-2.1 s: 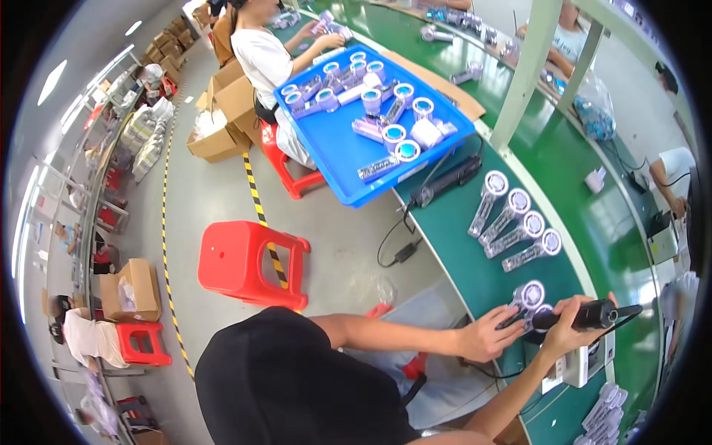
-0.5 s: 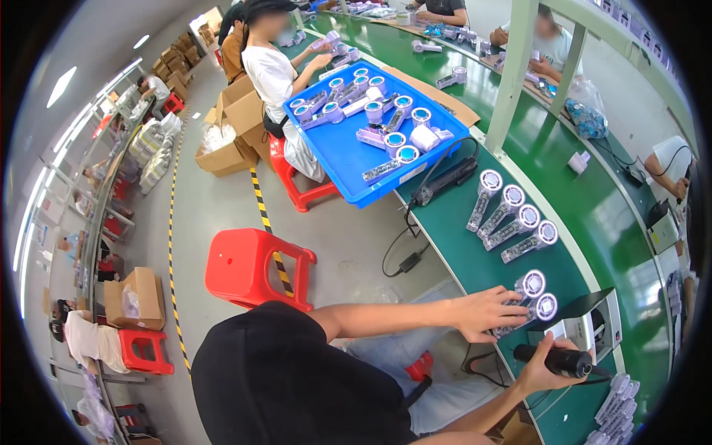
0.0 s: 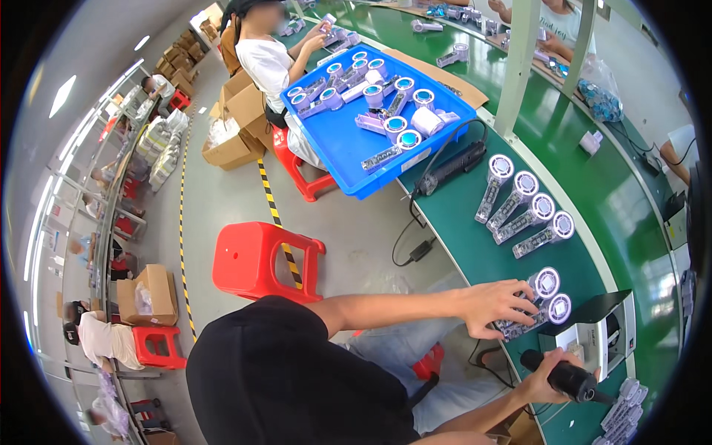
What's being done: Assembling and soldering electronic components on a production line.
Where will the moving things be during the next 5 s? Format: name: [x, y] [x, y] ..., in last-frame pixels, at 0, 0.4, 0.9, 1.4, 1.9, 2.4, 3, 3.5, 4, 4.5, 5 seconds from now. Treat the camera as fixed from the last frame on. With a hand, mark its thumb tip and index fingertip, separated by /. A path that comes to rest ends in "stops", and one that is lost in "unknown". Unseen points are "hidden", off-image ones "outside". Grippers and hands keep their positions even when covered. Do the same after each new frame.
black electric screwdriver: [565, 376] [568, 375] [570, 381] [569, 407] [568, 406] [565, 421] [613, 388] [616, 359] [603, 294] [599, 299] [593, 297]
left hand: [495, 336]/[530, 322] [435, 325]/[450, 311] [416, 292]/[402, 259] [408, 285]/[412, 272] [410, 286]/[405, 270] [423, 302]/[416, 260] [481, 342]/[503, 325] [496, 340]/[526, 309] [498, 334]/[525, 309] stops
right hand: [563, 347]/[596, 363] [565, 349]/[604, 362] [574, 356]/[609, 369] [582, 380]/[614, 392] [579, 382]/[612, 392] [577, 400]/[585, 408] unknown

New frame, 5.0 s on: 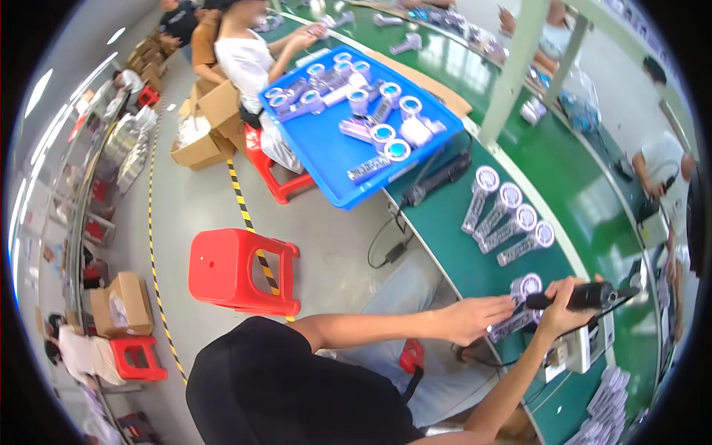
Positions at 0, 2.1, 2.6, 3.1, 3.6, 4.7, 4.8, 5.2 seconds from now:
black electric screwdriver: [575, 297] [605, 354] [604, 362] [597, 341] [581, 280] [560, 283] [564, 280] [566, 292]
right hand: [569, 277]/[596, 272] [613, 340]/[634, 340] [611, 339]/[636, 342] [611, 324]/[634, 316] [565, 258]/[598, 249] [544, 265]/[574, 260] [549, 263]/[577, 259] [553, 269]/[579, 270]

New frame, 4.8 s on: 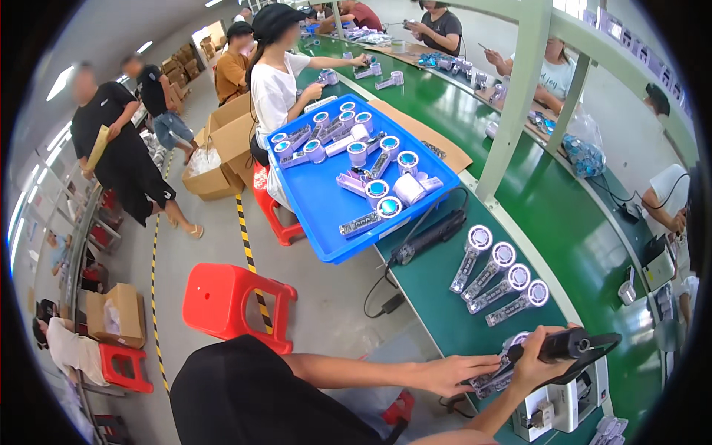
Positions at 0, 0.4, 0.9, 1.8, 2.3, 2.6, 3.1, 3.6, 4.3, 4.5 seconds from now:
black electric screwdriver: [553, 346] [553, 359] [577, 435] [587, 424] [586, 436] [584, 424] [584, 435] hidden outside [594, 434]
lilac handheld fan: [501, 377] [497, 381] [519, 368] stops
right hand: [538, 329]/[569, 324] [541, 336]/[570, 336] [596, 425]/[604, 411] [610, 411]/[633, 407] [611, 422]/[616, 420] [603, 422]/[629, 406] [609, 419]/[621, 417] unknown

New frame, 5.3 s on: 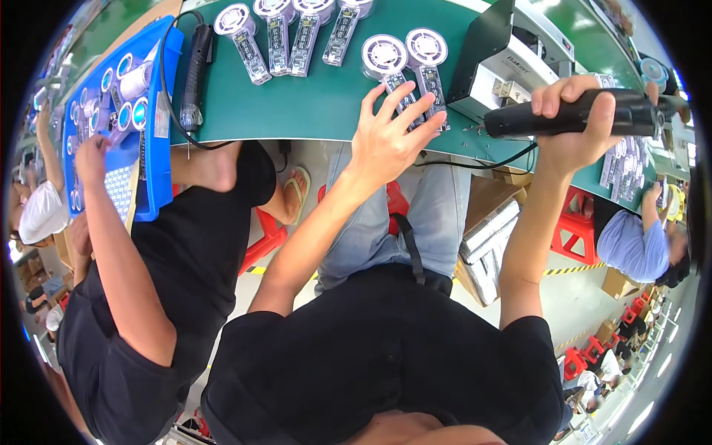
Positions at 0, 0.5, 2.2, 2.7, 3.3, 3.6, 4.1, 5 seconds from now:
black electric screwdriver: [573, 116] [545, 123] [534, 121] [525, 124] [522, 138] [615, 132] [591, 89] [528, 113]
left hand: [431, 134]/[442, 118] [431, 133]/[439, 121] [427, 133]/[438, 117] [428, 135]/[439, 116] [430, 133]/[439, 116] [412, 137]/[429, 114] [412, 136]/[422, 122] [409, 138]/[423, 125]
right hand: [605, 98]/[634, 73] [565, 116]/[541, 96] [556, 117]/[533, 93] [543, 122]/[511, 101] [503, 142]/[498, 109] [644, 112]/[618, 100] [625, 77]/[631, 60] [534, 83]/[604, 57]

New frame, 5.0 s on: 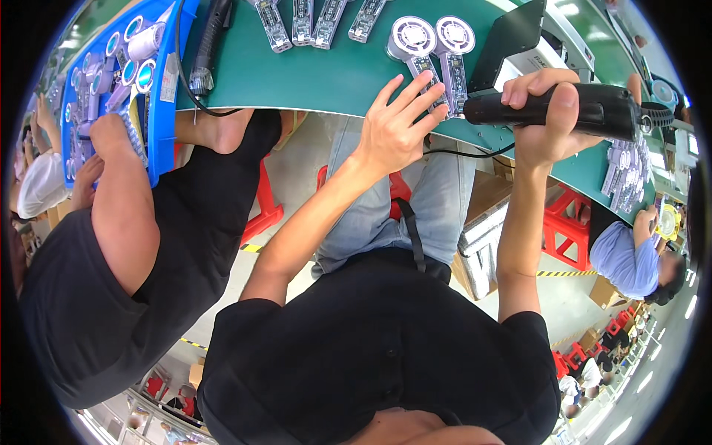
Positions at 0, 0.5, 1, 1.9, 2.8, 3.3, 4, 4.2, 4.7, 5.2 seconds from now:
black electric screwdriver: [554, 110] [551, 113] [619, 107] [549, 113] [525, 130] [558, 215] [515, 195] [517, 196] [528, 201] [532, 222]
lilac handheld fan: [419, 65] [419, 65] [417, 63] [421, 63] [414, 60] [405, 28] outside outside stops
lilac handheld fan: [453, 65] [452, 64] [451, 64] [453, 64] [447, 60] [442, 43] outside stops
lilac handheld fan: [329, 17] [329, 17] [329, 17] [329, 17] [329, 17] [329, 17] [329, 17] [329, 17] outside [406, 27]
lilac handheld fan: [368, 14] [368, 14] [368, 14] [368, 14] [368, 14] [368, 14] [368, 14] [368, 14] outside [422, 33]
left hand: [425, 122]/[441, 110] [427, 121]/[442, 109] [431, 122]/[440, 109] [433, 121]/[445, 99] [438, 130]/[441, 91] [434, 80]/[438, 36] outside outside [367, 22]/outside [401, 66]/[389, 22]
right hand: [566, 83]/[627, 72] [571, 99]/[614, 72] unknown

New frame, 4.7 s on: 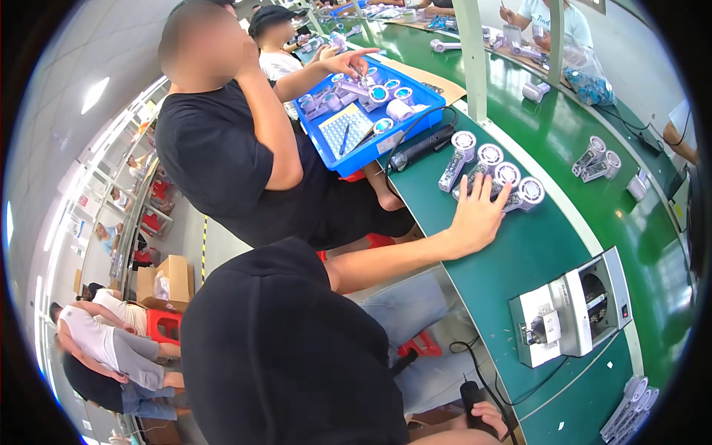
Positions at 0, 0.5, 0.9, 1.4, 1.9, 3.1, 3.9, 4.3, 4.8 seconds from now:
black electric screwdriver: [478, 409] [462, 417] [450, 415] [555, 414] [600, 325] [543, 257] [594, 327] [546, 273] [538, 257]
lilac handheld fan: [495, 186] [494, 217] [491, 239] [492, 239] [490, 242] [492, 244] [488, 252] stops
lilac handheld fan: [517, 200] [510, 235] [505, 263] [504, 264] [502, 267] [505, 269] [501, 277] stops
left hand: [500, 216]/[508, 183] [492, 257]/[506, 221] [482, 284]/[498, 263] [480, 290]/[499, 273] [478, 291]/[497, 279] [483, 294]/[500, 283] [476, 301]/[493, 293] stops
right hand: [472, 430]/[491, 412] [460, 438]/[500, 441] [437, 437]/[488, 436] [584, 436]/[585, 409] [622, 286]/[668, 293] [535, 228]/[599, 225] [613, 306]/[674, 309] [548, 238]/[642, 246] [526, 221]/[606, 225]

